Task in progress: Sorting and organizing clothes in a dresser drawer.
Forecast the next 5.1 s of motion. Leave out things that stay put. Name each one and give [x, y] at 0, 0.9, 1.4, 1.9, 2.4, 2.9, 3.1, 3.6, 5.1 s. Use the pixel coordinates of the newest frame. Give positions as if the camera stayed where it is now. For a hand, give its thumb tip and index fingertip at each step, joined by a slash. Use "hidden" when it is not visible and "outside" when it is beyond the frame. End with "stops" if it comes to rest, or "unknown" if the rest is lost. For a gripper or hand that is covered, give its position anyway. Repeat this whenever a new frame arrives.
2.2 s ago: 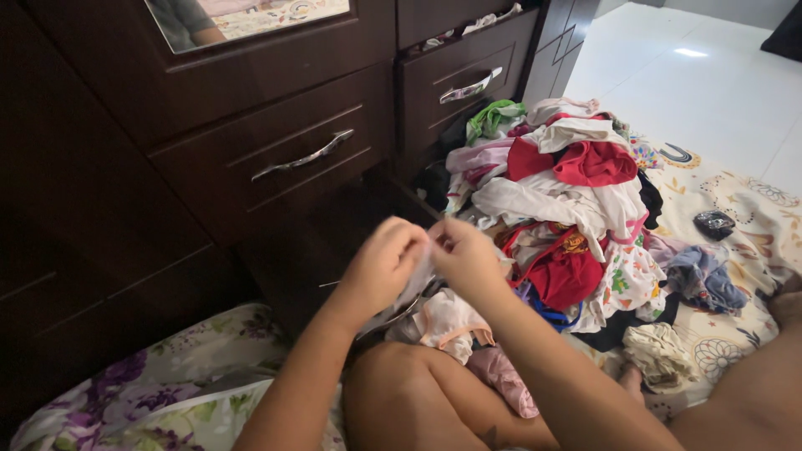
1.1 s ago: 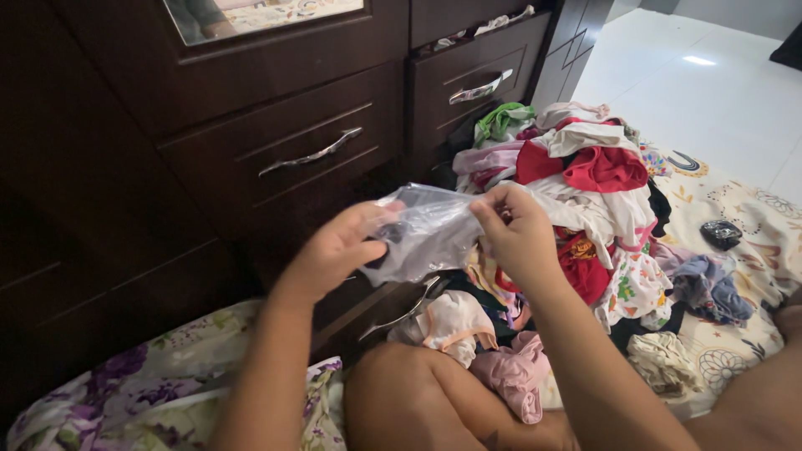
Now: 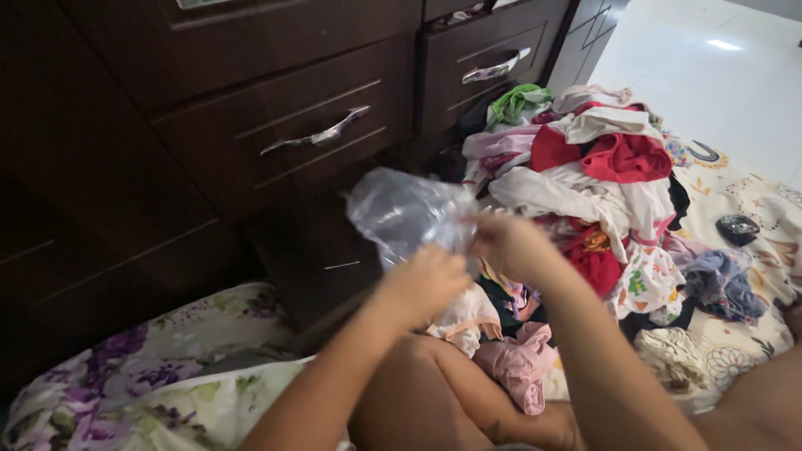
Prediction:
clear plastic bag: [411, 217] [417, 234] [439, 224] [408, 222] [313, 175] [292, 208] [292, 209] [320, 224] [396, 229]
white cotton swab: [341, 266] [341, 266] [341, 266] [341, 266] [341, 266] [335, 229] [332, 212] [322, 153] hidden
left hand: [453, 287]/[455, 286] [467, 319]/[465, 318] [448, 267]/[439, 274] [434, 260]/[436, 256] [281, 169]/[270, 172] [256, 177]/[247, 178] [255, 174]/[244, 174] [309, 198]/[303, 188] [315, 202]/[311, 198]
right hand: [473, 248]/[462, 224] [473, 288]/[460, 280] [489, 217]/[502, 205] [424, 201]/[421, 200] [375, 159]/[371, 167] [358, 266]/[354, 266] [352, 259]/[349, 256] [352, 168]/[347, 166] [495, 185]/[489, 191]

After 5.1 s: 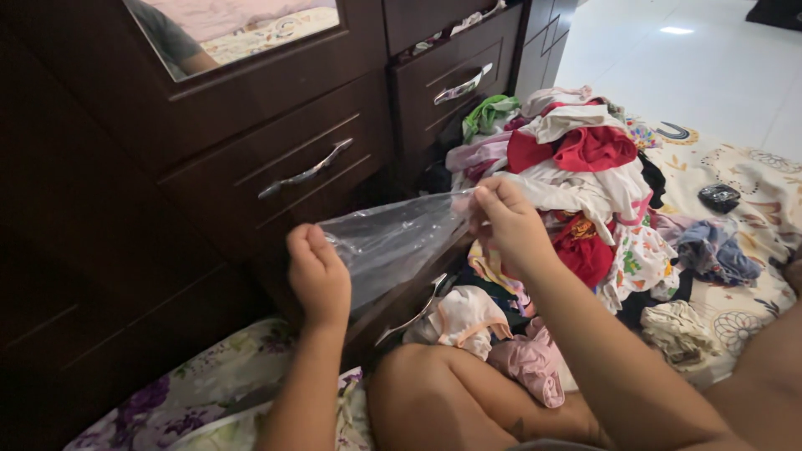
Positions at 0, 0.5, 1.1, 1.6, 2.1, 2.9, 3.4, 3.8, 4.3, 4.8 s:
clear plastic bag: [395, 244] [412, 253] [404, 264] [353, 294] outside outside stops
light pink garment: [530, 363] [530, 363] [530, 363] [530, 363] [530, 363] [531, 343] [500, 304] [520, 276] [628, 295] [638, 230]
small black cloth: hidden hidden hidden hidden hidden [598, 306] [539, 317] [560, 321] hidden hidden
left hand: [317, 230]/[313, 227] [358, 235]/[365, 227] [371, 244]/[378, 240] [417, 246]/[422, 239] [463, 247]/[456, 225] [520, 350]/[522, 330] [468, 261]/[471, 257] [496, 223]/[493, 209] [588, 319]/[581, 296] [529, 193]/[523, 176]
right hand: [481, 191]/[476, 197] [484, 211]/[493, 208] [455, 275]/[457, 246] [441, 286]/[437, 279] outside [616, 321]/[602, 298] [555, 307]/[549, 300] [543, 295]/[526, 283] [642, 257]/[624, 218] [726, 205]/[713, 185]

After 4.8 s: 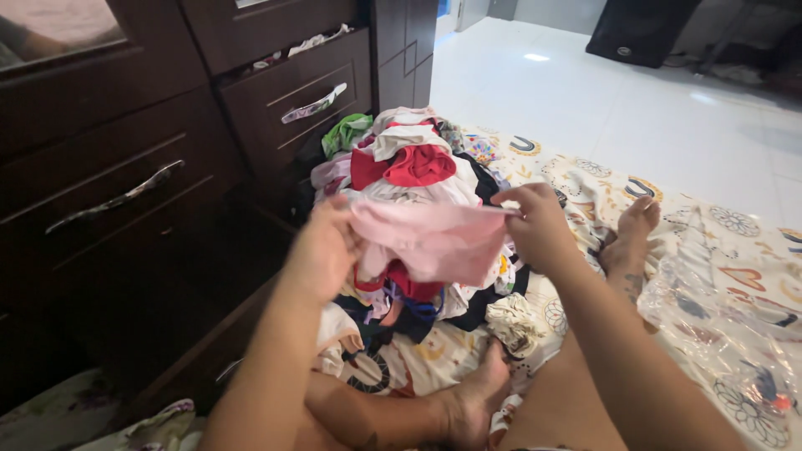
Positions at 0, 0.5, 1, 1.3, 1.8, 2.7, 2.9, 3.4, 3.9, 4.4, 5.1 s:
light pink garment: [429, 241] [438, 236] [437, 251] [416, 295] [427, 299] [573, 278] [610, 255] [546, 267] [443, 260] [444, 207] [468, 231]
pile of mixed clothes: [407, 194] [407, 194] [407, 194] [407, 194] [407, 194] [407, 194] [407, 194] [407, 194] [420, 201] [417, 174] [421, 163]
left hand: [345, 215]/[343, 199] [366, 213]/[379, 201] [371, 235]/[375, 221] [402, 214]/[414, 199] [434, 299]/[425, 262] [527, 259]/[516, 253] [540, 239]/[534, 222] [491, 244]/[496, 238] [415, 240]/[413, 226] [424, 191]/[422, 185] [416, 245]/[418, 235]
right hand: [508, 213]/[497, 197] [510, 184]/[497, 177] [509, 208]/[493, 191] [466, 274]/[461, 238] [459, 226]/[446, 225] [666, 259]/[648, 249] [692, 258]/[677, 246] [616, 244]/[609, 233] [443, 264]/[441, 243] [462, 209]/[466, 204] [507, 261]/[517, 250]

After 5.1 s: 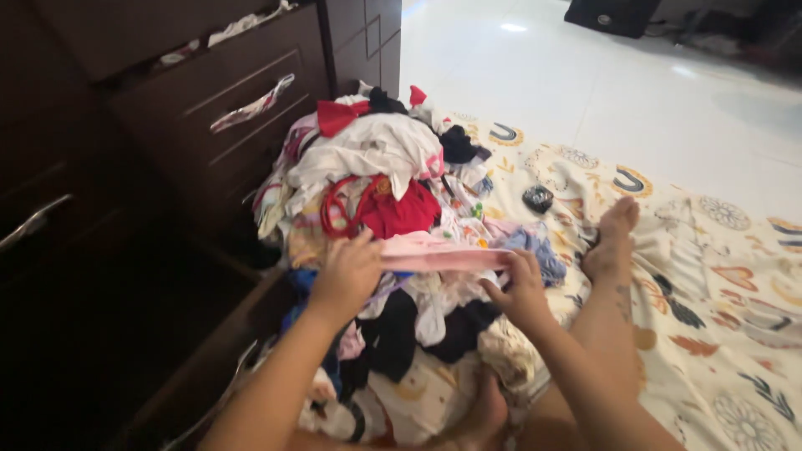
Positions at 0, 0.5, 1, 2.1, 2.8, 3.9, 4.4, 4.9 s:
light pink garment: [439, 254] [457, 304] [424, 325] [414, 288] [418, 292] [430, 292] [420, 302] [424, 324]
left hand: [379, 271]/[381, 257] [404, 358]/[398, 347] [370, 272]/[355, 257] [362, 324]/[366, 316] [384, 292]/[384, 277] [393, 361]/[396, 335] [377, 348]/[380, 339] [371, 340]/[373, 328]
right hand: [486, 280]/[497, 267] [515, 337]/[514, 326] [507, 259]/[509, 257] [472, 308]/[468, 299] [451, 332]/[443, 310] [478, 333]/[473, 320] [480, 336]/[468, 317] [474, 337]/[473, 331]

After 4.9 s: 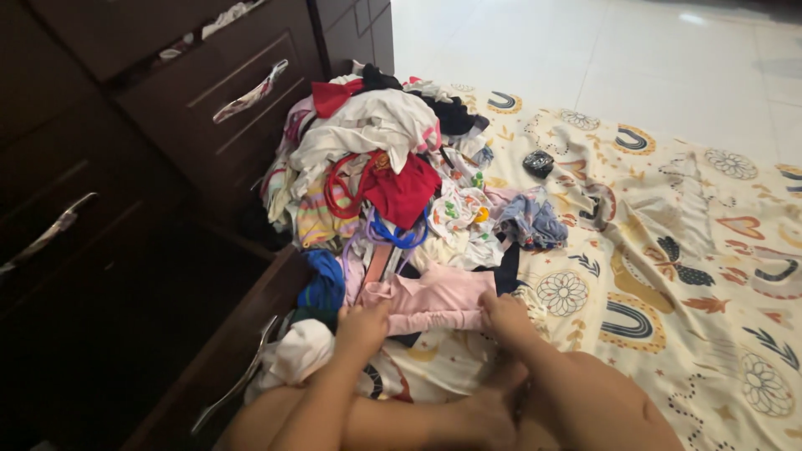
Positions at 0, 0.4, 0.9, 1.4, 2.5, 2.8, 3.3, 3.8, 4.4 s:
light pink garment: [432, 301] [431, 297] [435, 292] [433, 294] [426, 288] [413, 298] [384, 294] [380, 297] [373, 317]
left hand: [384, 319]/[385, 308] [427, 333]/[432, 311] [409, 315]/[411, 299] [406, 297]/[406, 285] [414, 314]/[414, 294] [394, 312]/[396, 296] [382, 308]/[375, 288] [369, 308]/[363, 289] [336, 305]/[374, 284]
right hand: [482, 308]/[481, 304] [469, 326]/[466, 309] [469, 319]/[455, 307] [467, 308]/[464, 295] [431, 311]/[443, 281] [418, 323]/[430, 296] [415, 328]/[422, 291] [427, 303]/[414, 308] [417, 327]/[407, 339]

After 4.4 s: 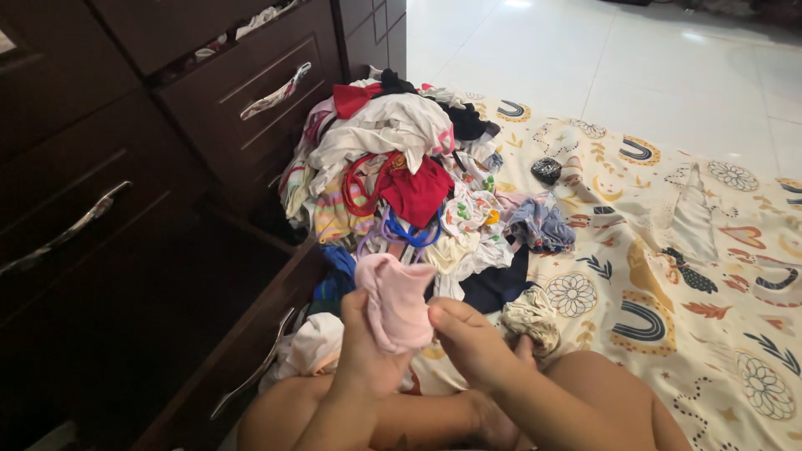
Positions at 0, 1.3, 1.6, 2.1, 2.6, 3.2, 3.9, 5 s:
light pink garment: [396, 301] [422, 316] [454, 264] [421, 279] [424, 287] [412, 296] [409, 294] [413, 299]
left hand: [362, 287]/[398, 269] [404, 295]/[402, 282] [400, 296]/[369, 260] [401, 283]/[385, 249] [392, 278]/[414, 282] [376, 281]/[408, 288] [389, 296]/[390, 267] [398, 303]/[393, 282]
right hand: [438, 312]/[427, 324] [427, 326]/[417, 295] [467, 275]/[465, 255] [441, 301]/[442, 275] [456, 282]/[443, 279] [441, 298]/[421, 285] [431, 309]/[428, 284] [430, 314]/[427, 294]

